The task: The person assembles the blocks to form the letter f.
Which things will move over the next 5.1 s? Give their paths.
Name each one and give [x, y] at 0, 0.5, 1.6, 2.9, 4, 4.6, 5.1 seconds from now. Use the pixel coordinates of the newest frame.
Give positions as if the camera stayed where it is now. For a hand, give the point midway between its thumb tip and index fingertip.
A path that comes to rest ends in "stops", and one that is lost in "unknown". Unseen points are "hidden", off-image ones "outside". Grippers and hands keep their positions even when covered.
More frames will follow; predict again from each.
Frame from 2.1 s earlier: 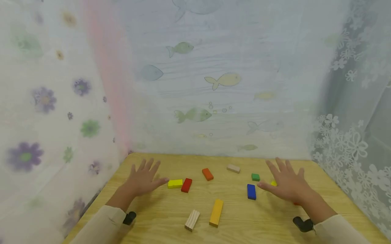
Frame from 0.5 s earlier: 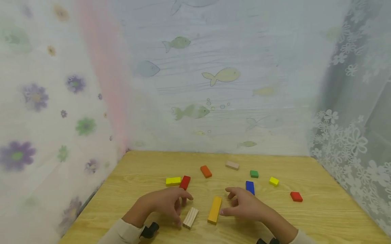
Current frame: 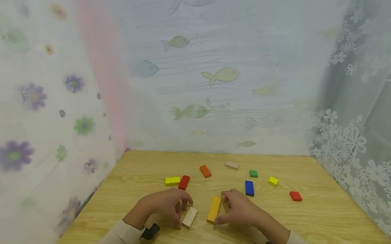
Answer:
striped natural wood block: [190, 217] [190, 217] [193, 216] [209, 228] [212, 231] stops
left hand: [186, 215] [186, 217] [188, 216] [203, 229] [207, 234] [206, 237] [206, 237]

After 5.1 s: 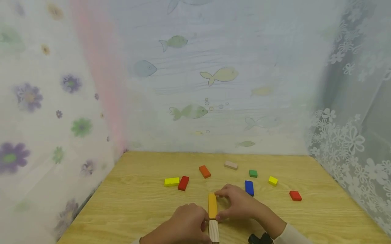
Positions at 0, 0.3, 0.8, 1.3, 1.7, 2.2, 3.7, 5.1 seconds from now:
left hand: [206, 238] [205, 239] [205, 239] [205, 240] [205, 239] [212, 234] stops

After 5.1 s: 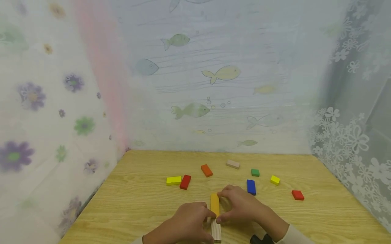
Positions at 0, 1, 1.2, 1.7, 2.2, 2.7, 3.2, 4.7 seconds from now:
left hand: [214, 230] [202, 193] [196, 180] [188, 171] [186, 179] stops

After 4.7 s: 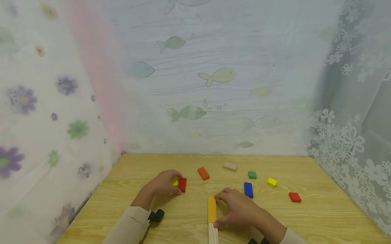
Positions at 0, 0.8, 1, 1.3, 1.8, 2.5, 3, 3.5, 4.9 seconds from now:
red rectangular block: [182, 184] [183, 184] [185, 183] [187, 181] [197, 180] [208, 183] [210, 187] stops
left hand: [181, 185] [182, 184] [183, 184] [185, 182] [196, 181] [207, 186] [208, 188] stops

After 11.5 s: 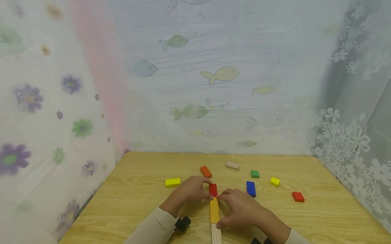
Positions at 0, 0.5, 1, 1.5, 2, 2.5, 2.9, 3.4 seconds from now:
right hand: [214, 212] [214, 212] [214, 211] [231, 188] [248, 184] [250, 190] [249, 188] [248, 187]

